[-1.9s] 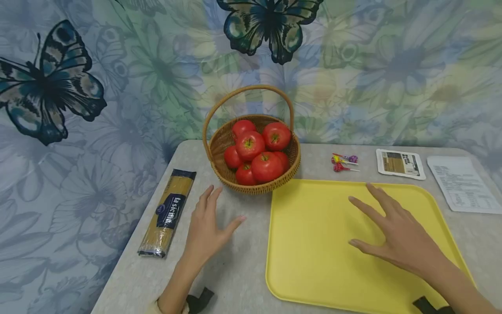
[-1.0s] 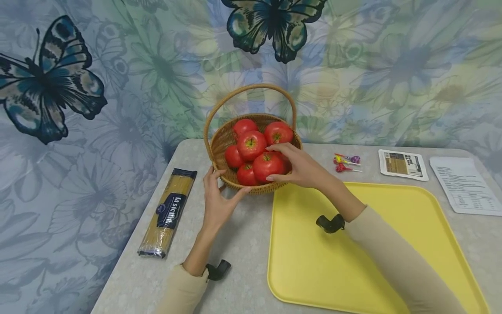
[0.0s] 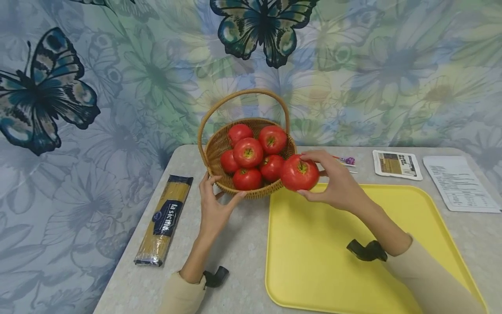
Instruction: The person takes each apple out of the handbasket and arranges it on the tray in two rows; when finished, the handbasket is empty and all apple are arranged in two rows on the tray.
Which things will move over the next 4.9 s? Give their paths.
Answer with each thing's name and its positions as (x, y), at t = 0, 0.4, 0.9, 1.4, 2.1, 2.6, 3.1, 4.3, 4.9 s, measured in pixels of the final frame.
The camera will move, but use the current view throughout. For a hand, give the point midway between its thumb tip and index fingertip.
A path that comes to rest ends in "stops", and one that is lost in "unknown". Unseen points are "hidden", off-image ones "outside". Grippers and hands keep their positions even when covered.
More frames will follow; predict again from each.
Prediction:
red tomato-like apple: (300, 173) (309, 204) (303, 210) stops
red tomato-like apple: (248, 153) (248, 153) (248, 153) (248, 153) (247, 151) (248, 152) (285, 145) (338, 207) (337, 210)
right hand: (293, 177) (301, 205) (295, 212) (286, 184) (240, 152) (239, 153) (278, 148) (330, 202) (285, 150)

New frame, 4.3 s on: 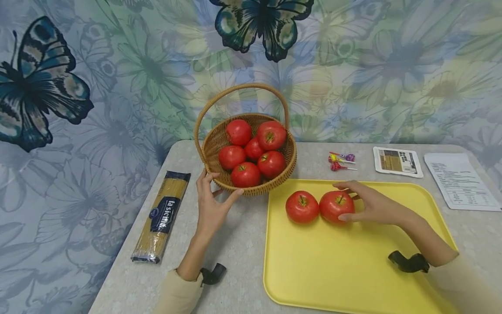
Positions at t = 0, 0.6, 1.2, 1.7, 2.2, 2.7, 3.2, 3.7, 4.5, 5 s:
red tomato-like apple: (336, 207) (329, 213) stops
red tomato-like apple: (271, 135) (271, 135) (267, 135) (266, 136) (271, 136) (346, 166) (376, 216) (360, 220) stops
right hand: (329, 201) (284, 148) (261, 142) (261, 140) (268, 139) (348, 168) (372, 212) (360, 201) (244, 166) (231, 180)

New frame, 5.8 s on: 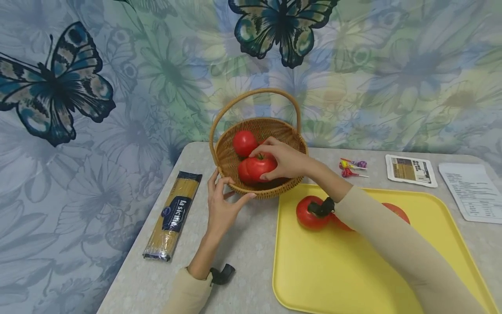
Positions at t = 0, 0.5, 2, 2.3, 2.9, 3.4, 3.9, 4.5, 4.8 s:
red tomato-like apple: (261, 167) (337, 166) (428, 224) stops
right hand: (250, 169) (329, 170) (414, 224) (403, 208) (282, 166) (242, 169) (241, 173) (242, 175) (244, 166)

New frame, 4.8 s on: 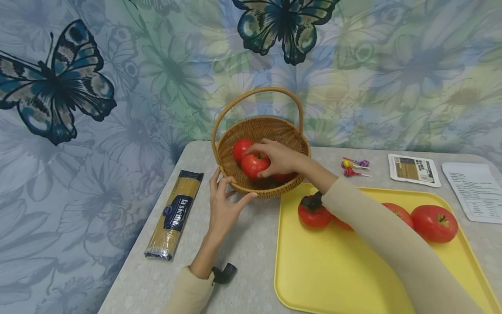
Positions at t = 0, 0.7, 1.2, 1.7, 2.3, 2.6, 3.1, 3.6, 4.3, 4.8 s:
red tomato-like apple: (255, 165) (319, 226) (318, 247) stops
red tomato-like apple: (283, 175) (283, 175) (283, 175) (283, 175) (283, 175) (282, 168) (279, 168) (277, 171) (273, 164) (326, 181)
right hand: (246, 165) (309, 230) (307, 253) (306, 254) (291, 192) (269, 164) (264, 169) (266, 171) (264, 166) (316, 186)

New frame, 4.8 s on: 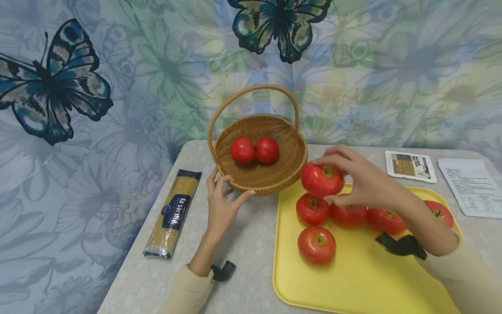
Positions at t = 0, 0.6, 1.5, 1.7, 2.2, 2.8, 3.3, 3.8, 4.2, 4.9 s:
red tomato-like apple: (322, 178) (358, 243) stops
red tomato-like apple: (267, 150) (267, 150) (267, 150) (267, 150) (267, 150) (265, 152) (266, 153) (266, 148) (272, 140) (384, 199)
right hand: (313, 183) (347, 248) (342, 232) (316, 209) (265, 158) (253, 153) (256, 153) (256, 149) (264, 140) (384, 202)

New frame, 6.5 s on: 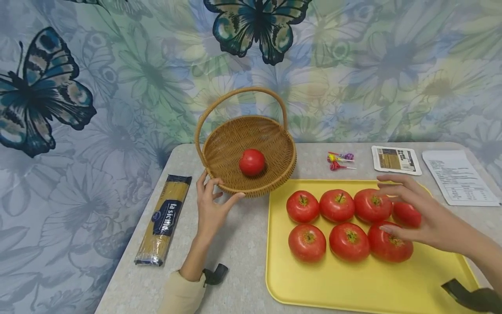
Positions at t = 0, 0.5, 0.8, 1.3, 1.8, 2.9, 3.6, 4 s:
red tomato-like apple: (252, 162) (252, 162) (252, 162) (249, 162) (252, 163) (259, 148) (394, 188) (441, 236)
right hand: (370, 214) (278, 163) (250, 156) (240, 162) (244, 164) (249, 150) (382, 192) (420, 237)

